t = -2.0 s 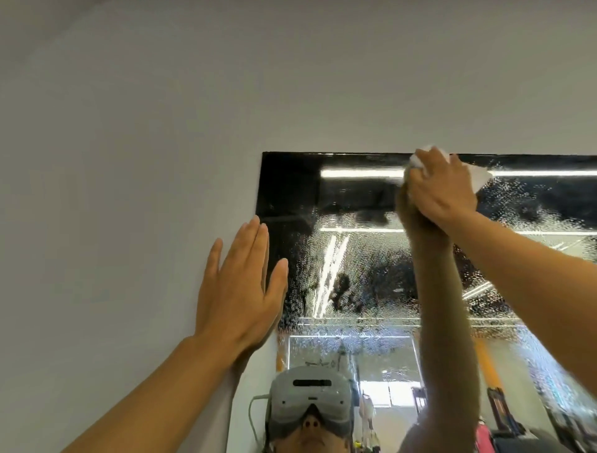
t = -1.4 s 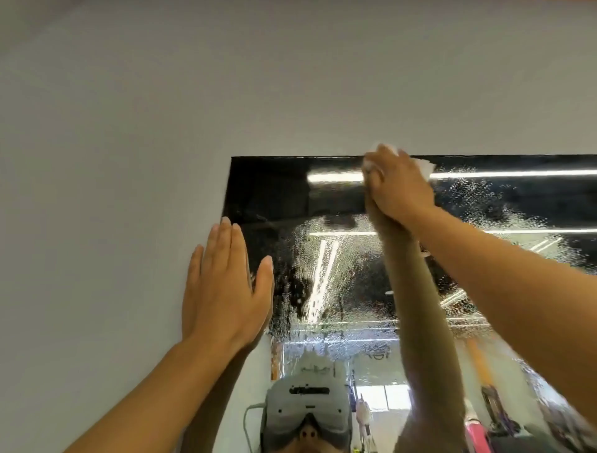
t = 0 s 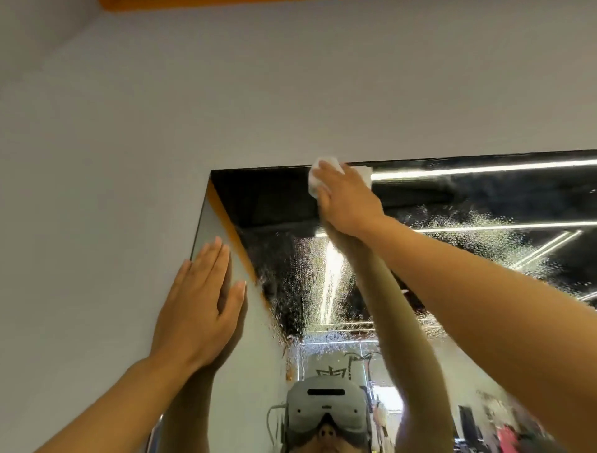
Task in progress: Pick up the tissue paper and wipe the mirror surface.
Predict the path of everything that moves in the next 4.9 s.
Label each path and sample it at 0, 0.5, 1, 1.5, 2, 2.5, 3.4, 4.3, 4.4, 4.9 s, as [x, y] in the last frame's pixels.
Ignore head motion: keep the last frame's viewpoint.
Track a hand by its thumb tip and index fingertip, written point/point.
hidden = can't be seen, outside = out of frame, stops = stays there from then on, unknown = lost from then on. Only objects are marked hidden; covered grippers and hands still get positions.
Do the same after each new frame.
white folded tissue paper: [335, 177] [269, 214] [436, 201] [247, 227] [261, 206] [220, 247] [273, 245] [320, 366] [328, 375] [359, 264]
left hand: [241, 282]/[225, 237] [239, 279]/[221, 240] [242, 283]/[225, 241] [212, 311]/[195, 259] [194, 307]/[185, 261] [161, 329]/[169, 283] [160, 330]/[170, 283] [205, 332]/[185, 281] [205, 332]/[186, 283] [206, 347]/[195, 296]
right hand: [321, 186]/[313, 170] [249, 229]/[241, 208] [406, 197]/[413, 181] [230, 241]/[222, 219] [239, 217]/[239, 193] [213, 265]/[199, 240] [253, 260]/[248, 232] [317, 419]/[295, 371] [332, 426]/[303, 389] [348, 291]/[333, 260]

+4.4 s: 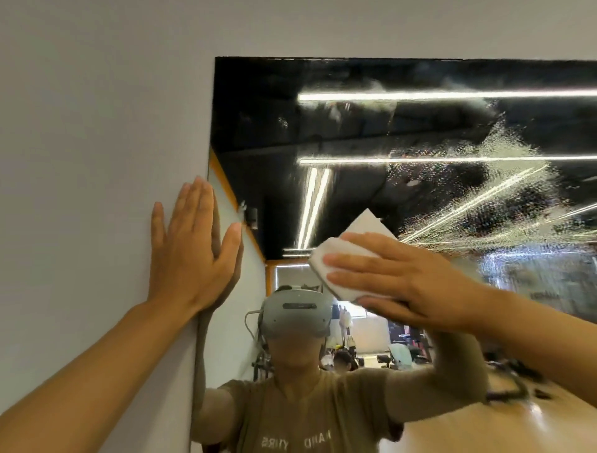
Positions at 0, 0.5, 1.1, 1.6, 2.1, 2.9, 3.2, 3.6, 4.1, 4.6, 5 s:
white folded tissue paper: [352, 256] [382, 161] [433, 118] [461, 248] [473, 135] [497, 221] [512, 281] [514, 346] [508, 307] [471, 266] [465, 375]
left hand: [234, 222]/[206, 177] [237, 234]/[216, 190] [254, 247]/[233, 204] [258, 246]/[232, 203] [275, 250]/[233, 203] [276, 262]/[247, 215] [277, 319]/[253, 263] [288, 365]/[268, 301] [289, 362]/[271, 298] stops
right hand: [356, 292]/[328, 268] [371, 186]/[355, 158] [413, 128]/[407, 105] [465, 281]/[432, 250] [449, 146]/[449, 121] [468, 235]/[463, 200] [487, 303]/[475, 261] [496, 367]/[479, 318] [482, 324]/[478, 280] [443, 286]/[435, 244] [433, 401]/[423, 343]

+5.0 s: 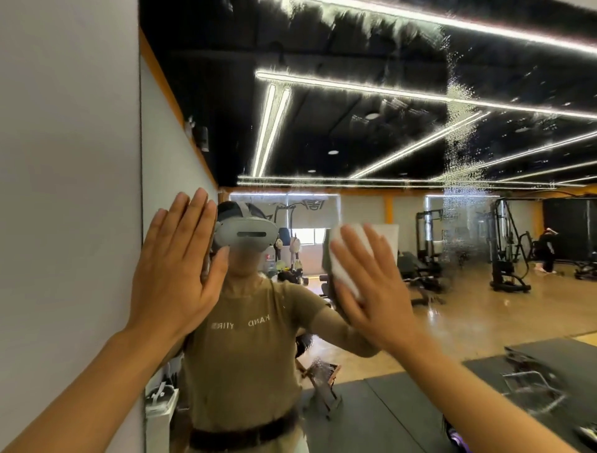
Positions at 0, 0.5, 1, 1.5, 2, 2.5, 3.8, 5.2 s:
white folded tissue paper: [362, 257] [362, 145] [310, 294] [318, 144] [286, 216] [276, 203] [214, 157] [181, 250]
left hand: [226, 245]/[208, 195] [225, 245]/[209, 196] [222, 244]/[206, 196] [219, 245]/[206, 197] [199, 246]/[183, 196] [159, 258]/[140, 211] [133, 277]/[125, 232] [101, 298]/[108, 250]
right hand: [337, 275]/[337, 235] [341, 159]/[343, 125] [302, 328]/[280, 298] [291, 160]/[293, 123] [272, 243]/[255, 211] [253, 232]/[243, 195] [202, 182]/[186, 145] [153, 285]/[147, 244]

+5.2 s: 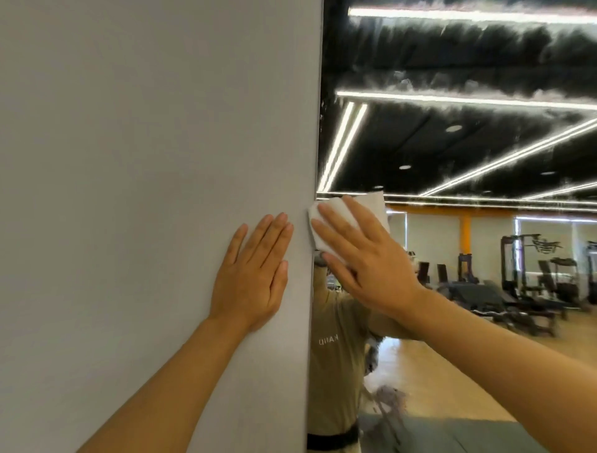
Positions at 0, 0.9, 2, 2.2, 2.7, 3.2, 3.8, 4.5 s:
white folded tissue paper: [347, 224] [361, 277] [433, 319] [432, 205] [468, 335] [495, 172] [513, 218] [553, 292]
left hand: [285, 257]/[285, 222] [280, 269]/[281, 229] [309, 268]/[284, 232] [308, 268]/[284, 231] [308, 273]/[286, 236] stops
right hand: [326, 250]/[318, 218] [336, 293]/[343, 255] [401, 334]/[405, 293] [401, 216]/[408, 184] [434, 352]/[437, 309] [464, 179]/[475, 147] [483, 226]/[484, 195] [520, 307]/[516, 266]

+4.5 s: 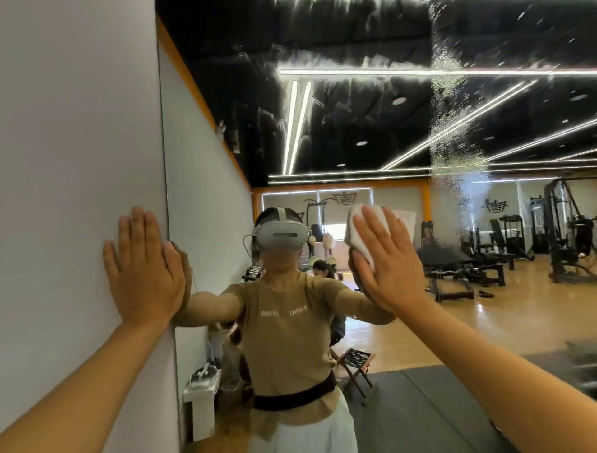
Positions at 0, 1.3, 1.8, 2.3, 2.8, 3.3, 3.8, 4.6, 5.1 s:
white folded tissue paper: [381, 234] [425, 238] [428, 224] [426, 361] [423, 217] [399, 362] [396, 234] [373, 217] [339, 374]
left hand: [164, 244]/[140, 212] [194, 293]/[165, 260] [218, 351]/[199, 311] [231, 385]/[213, 344] [240, 383]/[217, 343] stops
right hand: [355, 249]/[357, 216] [400, 252]/[411, 218] [400, 235]/[404, 202] [409, 386]/[395, 351] [399, 229]/[402, 197] [389, 393]/[368, 365] [371, 248]/[373, 217] [350, 228]/[354, 199] [336, 399]/[312, 377]

